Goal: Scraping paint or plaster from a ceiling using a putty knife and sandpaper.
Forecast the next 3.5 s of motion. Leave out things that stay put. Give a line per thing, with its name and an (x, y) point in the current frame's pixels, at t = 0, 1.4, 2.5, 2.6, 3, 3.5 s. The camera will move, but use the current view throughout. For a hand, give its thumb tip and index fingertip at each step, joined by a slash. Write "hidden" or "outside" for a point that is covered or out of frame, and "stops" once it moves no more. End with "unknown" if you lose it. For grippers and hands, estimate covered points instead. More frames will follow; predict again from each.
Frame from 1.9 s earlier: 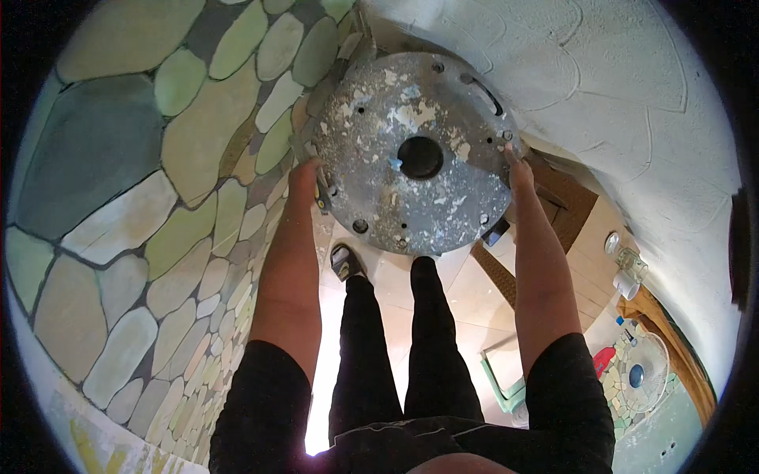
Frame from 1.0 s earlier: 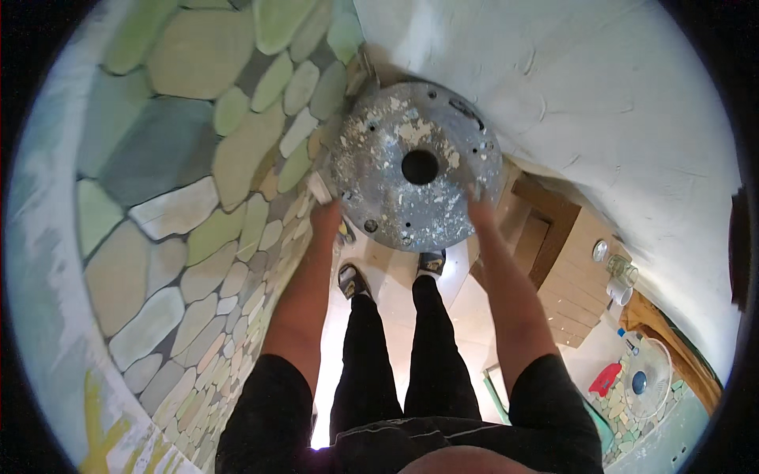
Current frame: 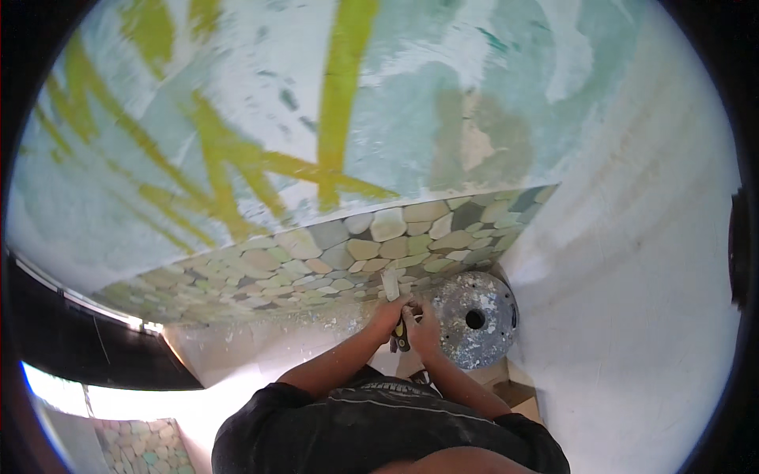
putty knife with black and yellow handle: (401, 326) (316, 213) (260, 112) (257, 118) (246, 108) (242, 117)
rolled sandpaper bundled with a small scraper: (390, 286) (289, 217) (250, 135) (251, 142) (237, 129) (236, 138)
left hand: (408, 293)/(414, 301) (296, 223)/(295, 213) (260, 140)/(265, 116) (265, 143)/(272, 119) (240, 119)/(255, 105) (244, 135)/(255, 112)
right hand: (405, 309)/(411, 304) (311, 223)/(316, 179) (251, 80)/(247, 73) (247, 82)/(243, 76) (239, 72)/(235, 68) (233, 79)/(229, 77)

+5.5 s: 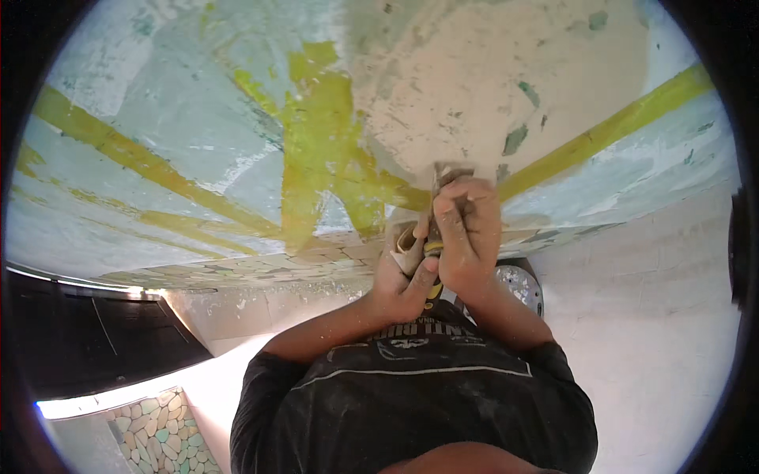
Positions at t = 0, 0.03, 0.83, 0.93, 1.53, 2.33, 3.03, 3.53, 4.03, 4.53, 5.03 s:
putty knife with black and yellow handle: (435, 241) (440, 241) (498, 212) (505, 203) (619, 145) (661, 96) (683, 86) hidden hidden hidden (677, 116)
rolled sandpaper bundled with a small scraper: (407, 249) (409, 249) (457, 233) (463, 226) (534, 189) (590, 167) (616, 157) (627, 125) (653, 154) (665, 136) (554, 72)
left hand: (441, 262)/(427, 220) (445, 263)/(429, 219) (489, 241)/(485, 186) (496, 234)/(493, 173) (557, 210)/(526, 137) (632, 207)/(594, 107) (661, 217)/(616, 113) (683, 190)/(636, 96) (699, 192)/(670, 121) (709, 177)/(677, 117) (609, 77)/(542, 42)
right hand: (444, 204)/(442, 194) (448, 205)/(447, 195) (521, 159)/(493, 165) (535, 145)/(503, 152) (655, 134)/(670, 65) unknown

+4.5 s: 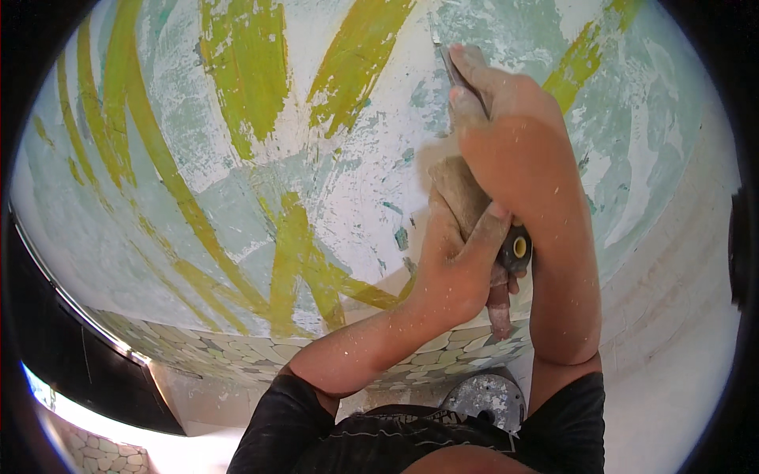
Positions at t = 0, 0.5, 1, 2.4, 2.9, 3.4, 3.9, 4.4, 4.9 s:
putty knife with black and yellow handle: (480, 113) (482, 177) (479, 171) (474, 146) (476, 118) (486, 119) (483, 95) (500, 108) (490, 97)
rolled sandpaper bundled with a small scraper: (460, 196) (401, 191) (291, 227) (287, 231) stops
left hand: (499, 197)/(485, 178) (418, 182)/(406, 174) (279, 214)/(301, 229) (271, 219)/(299, 223) stops
right hand: (466, 93)/(466, 59) (459, 117)/(454, 83) (461, 121)/(455, 89) (458, 108)/(444, 71) (455, 66)/(444, 27) (468, 68)/(453, 33) (451, 33)/(440, 2) (474, 51)/(458, 14) (463, 46)/(439, 13)

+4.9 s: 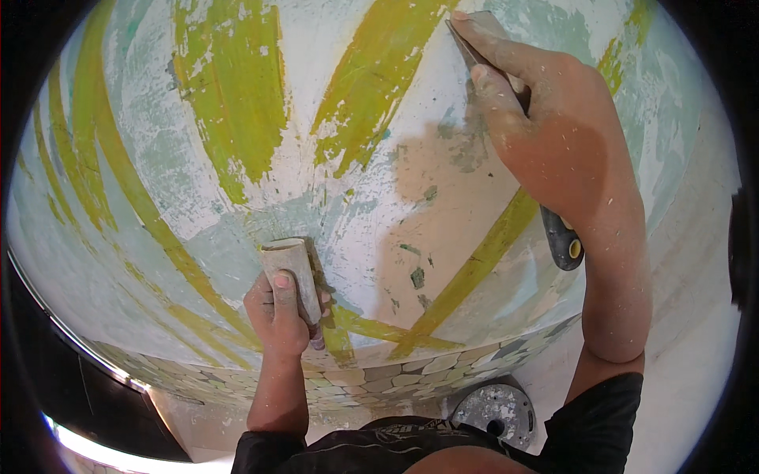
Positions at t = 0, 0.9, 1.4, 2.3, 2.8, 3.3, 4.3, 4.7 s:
putty knife with black and yellow handle: (528, 130) (531, 128) (529, 129) (536, 140) (531, 148) (537, 143) (556, 112) (526, 129)
left hand: (276, 269)/(304, 265) (284, 274)/(307, 272) (277, 278)/(302, 269) (283, 277)/(305, 272) (280, 281)/(300, 273) stops
right hand: (500, 69)/(470, 26) (501, 77)/(471, 34) (498, 76)/(466, 36) (502, 92)/(463, 47) (502, 111)/(466, 67) (504, 105)/(471, 67) (543, 96)/(513, 32) (518, 121)/(481, 66)

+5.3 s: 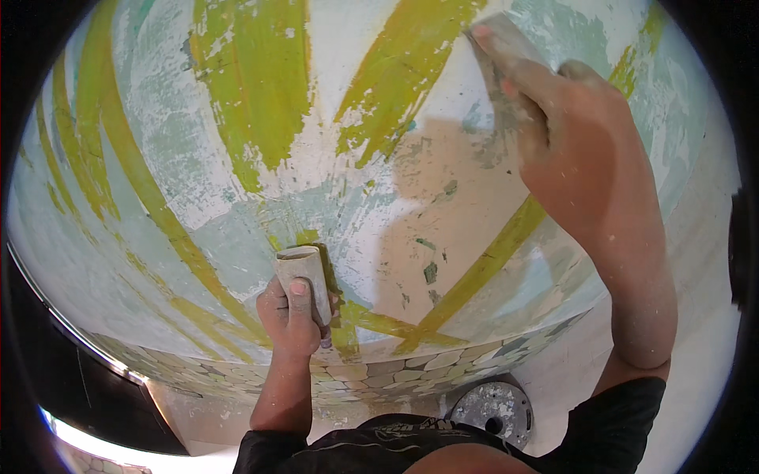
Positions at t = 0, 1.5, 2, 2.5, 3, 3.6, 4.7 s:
putty knife with black and yellow handle: (534, 101) (555, 113) (555, 110) (562, 133) (543, 116) (545, 122) (537, 144)
right hand: (530, 92)/(489, 36) (552, 132)/(513, 73) (548, 131)/(509, 73) (550, 154)/(515, 100) (536, 143)/(496, 84) (539, 143)/(512, 81) (527, 170)/(502, 105)

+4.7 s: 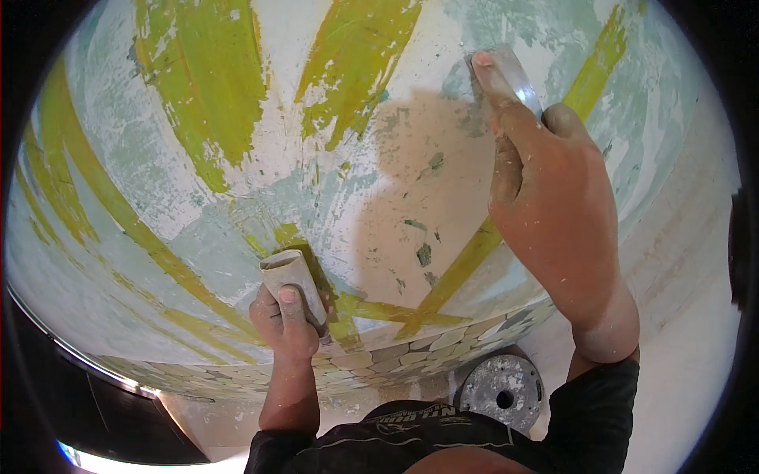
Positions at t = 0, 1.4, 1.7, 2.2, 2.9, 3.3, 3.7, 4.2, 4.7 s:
putty knife with black and yellow handle: (528, 109) (514, 49) (510, 38) (519, 59) (496, 71) (500, 100) (520, 191) (488, 205) (469, 235)
rolled sandpaper bundled with a small scraper: (293, 287) (297, 291) (301, 291) (296, 295) (298, 293) (302, 294) (298, 299) (299, 285) (421, 243)
left hand: (284, 285)/(301, 274) (290, 293)/(306, 275) (295, 294)/(312, 279) (288, 298)/(308, 283) (292, 297)/(310, 285) (297, 297)/(311, 276) (294, 303)/(305, 279) (296, 291)/(294, 270) (425, 258)/(406, 232)
right hand: (519, 138)/(485, 69) (529, 92)/(463, 25) (514, 69)/(440, 4) (520, 92)/(453, 25) (490, 105)/(425, 37) (491, 134)/(434, 66) (493, 161)/(480, 95) (487, 159)/(485, 109) (477, 183)/(471, 192)

